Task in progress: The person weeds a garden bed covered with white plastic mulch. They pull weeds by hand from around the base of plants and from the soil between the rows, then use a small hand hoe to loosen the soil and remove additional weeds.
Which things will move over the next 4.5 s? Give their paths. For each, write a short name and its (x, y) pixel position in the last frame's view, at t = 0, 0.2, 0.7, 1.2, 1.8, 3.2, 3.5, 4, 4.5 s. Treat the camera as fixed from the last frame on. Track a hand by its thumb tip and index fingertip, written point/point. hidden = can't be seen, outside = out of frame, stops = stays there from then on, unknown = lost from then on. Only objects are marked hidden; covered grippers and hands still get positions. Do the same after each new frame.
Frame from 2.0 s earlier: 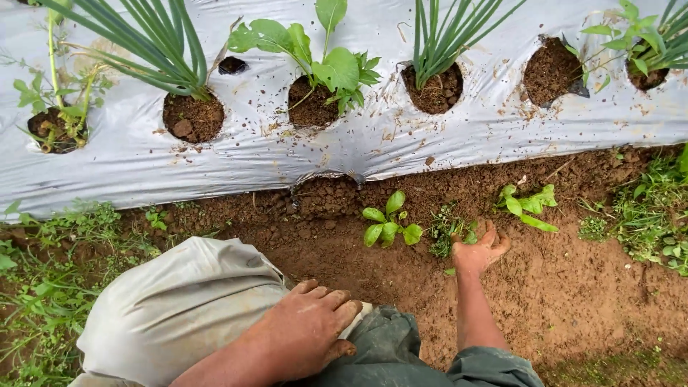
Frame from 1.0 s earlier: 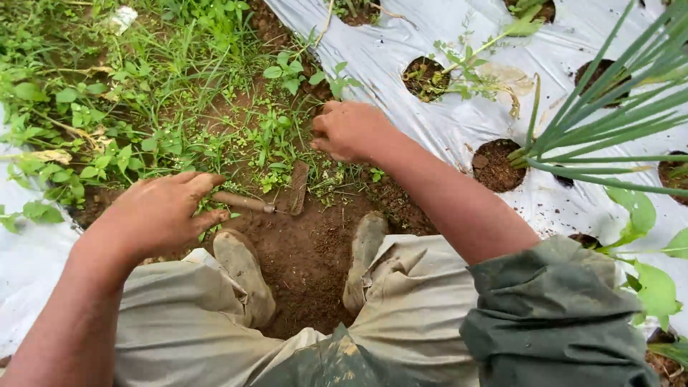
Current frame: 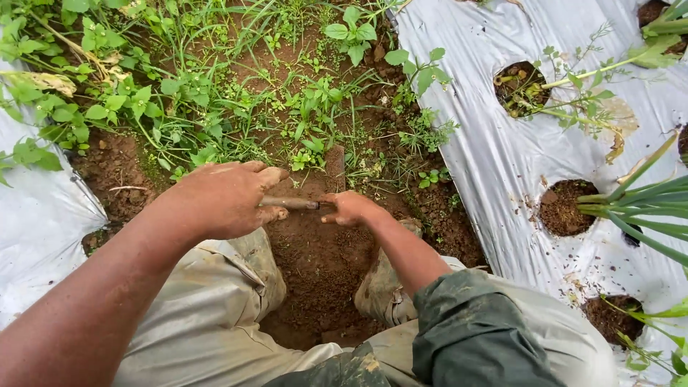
left hand: (281, 210)/(273, 193) (298, 206)/(287, 184) (289, 206)/(278, 178) (282, 208)/(267, 185) (300, 204)/(285, 174) (305, 199)/(309, 161) (301, 198)/(302, 159) (309, 197)/(292, 170) (305, 195)/(288, 167)
right hand: (321, 222)/(321, 204) (410, 174)/(409, 169) (434, 169)/(437, 168) (427, 176)/(427, 178) (459, 201)/(458, 208) (438, 214)/(421, 204) (422, 224)/(426, 217) (421, 218)/(421, 218) (424, 196)/(421, 193)

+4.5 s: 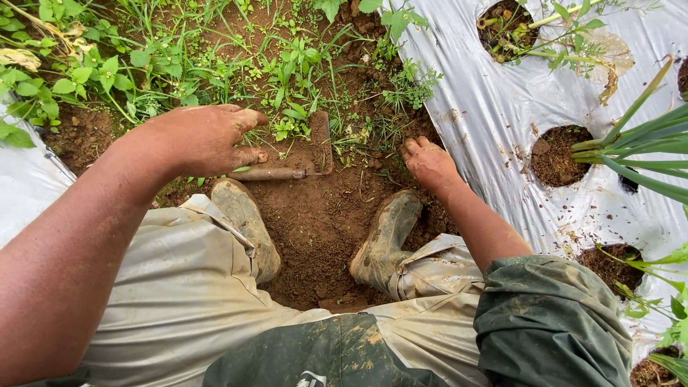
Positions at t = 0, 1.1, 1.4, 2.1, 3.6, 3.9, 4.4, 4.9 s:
left hand: (270, 152)/(255, 126) (244, 156)/(248, 118) (247, 155)/(248, 115) (268, 153)/(263, 107) (453, 184)/(448, 146) (433, 190)/(432, 145) (415, 145)/(405, 108) (490, 59)/(488, 45)
right hand: (412, 160)/(409, 157) (396, 179)/(389, 173) (383, 172)/(384, 187) (381, 150)/(373, 143) outside (553, 325)/(552, 299) (563, 181)/(558, 159) (543, 124)/(547, 110)

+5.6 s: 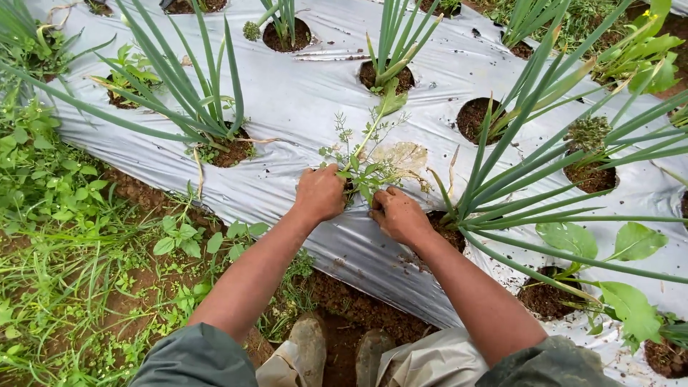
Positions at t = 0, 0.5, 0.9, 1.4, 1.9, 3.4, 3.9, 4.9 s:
leafy weed clump with long pale stalk: (360, 159) (356, 161) (341, 162) (365, 155) (382, 170) (345, 172) stops
left hand: (343, 197)/(338, 192) (336, 194)/(330, 190) (316, 172)/(314, 176) (353, 182)/(344, 151) (360, 181)/(355, 173) (314, 216)/(313, 205) (305, 196)/(303, 198) (314, 196)/(308, 191)

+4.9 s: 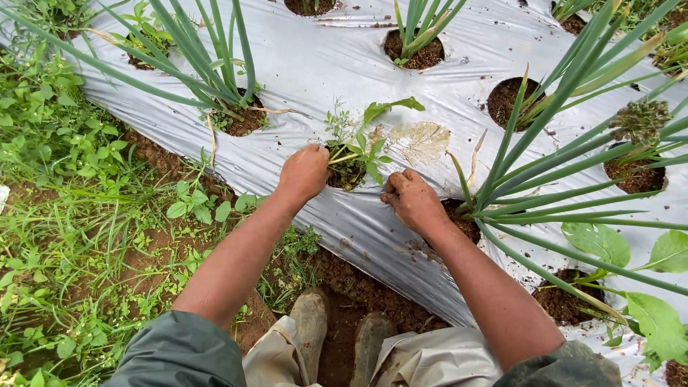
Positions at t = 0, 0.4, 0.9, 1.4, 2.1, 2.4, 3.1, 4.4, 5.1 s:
leafy weed clump with long pale stalk: (355, 146) (341, 131) (378, 147) (374, 145) (358, 134) (361, 132) (335, 130) (324, 137) (323, 124)
left hand: (325, 172)/(320, 166) (337, 155)/(331, 153) (349, 159)/(348, 159) (350, 161)/(336, 161) (339, 174)/(347, 164) (345, 170)/(346, 170) (332, 167)/(321, 167) (344, 175)/(336, 176) (322, 126)/(311, 140)

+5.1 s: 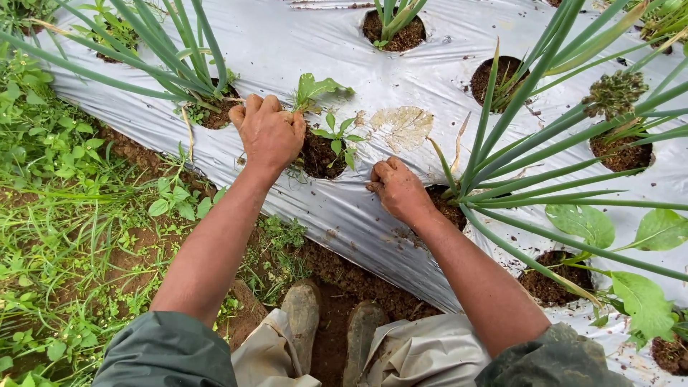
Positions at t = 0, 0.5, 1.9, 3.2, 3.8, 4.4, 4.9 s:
leafy weed clump with long pale stalk: (301, 113) (310, 115) (288, 126) (298, 118) (290, 130) (300, 164) (285, 168)
left hand: (299, 115)/(290, 130) (305, 165)/(309, 143) (303, 162)/(307, 149) (322, 146)/(317, 146) (315, 163)/(307, 163) (303, 142)/(298, 160) (302, 174)/(315, 159)

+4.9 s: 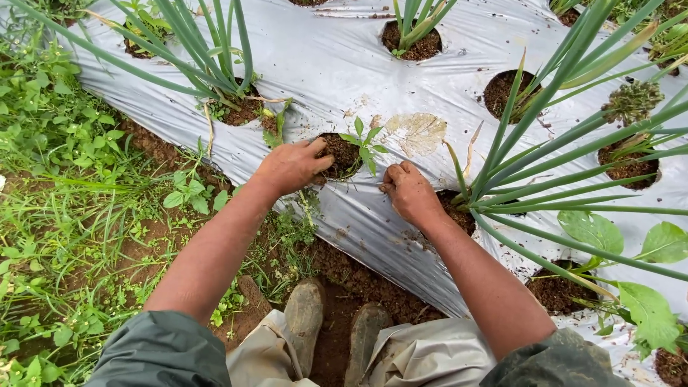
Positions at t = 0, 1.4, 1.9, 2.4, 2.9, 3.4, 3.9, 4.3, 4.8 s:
leafy weed clump with long pale stalk: (301, 167) (299, 170) (293, 160) (296, 171) (297, 173) (285, 104) (309, 166) (302, 163) (302, 171)
left hand: (317, 173)/(330, 159) (331, 167)/(323, 155) (322, 167)/(321, 166) (309, 161)/(315, 160) (303, 164)/(314, 165) (270, 116)/(278, 96) (305, 174)/(313, 166) (298, 169)/(302, 160) (294, 178)/(293, 166)

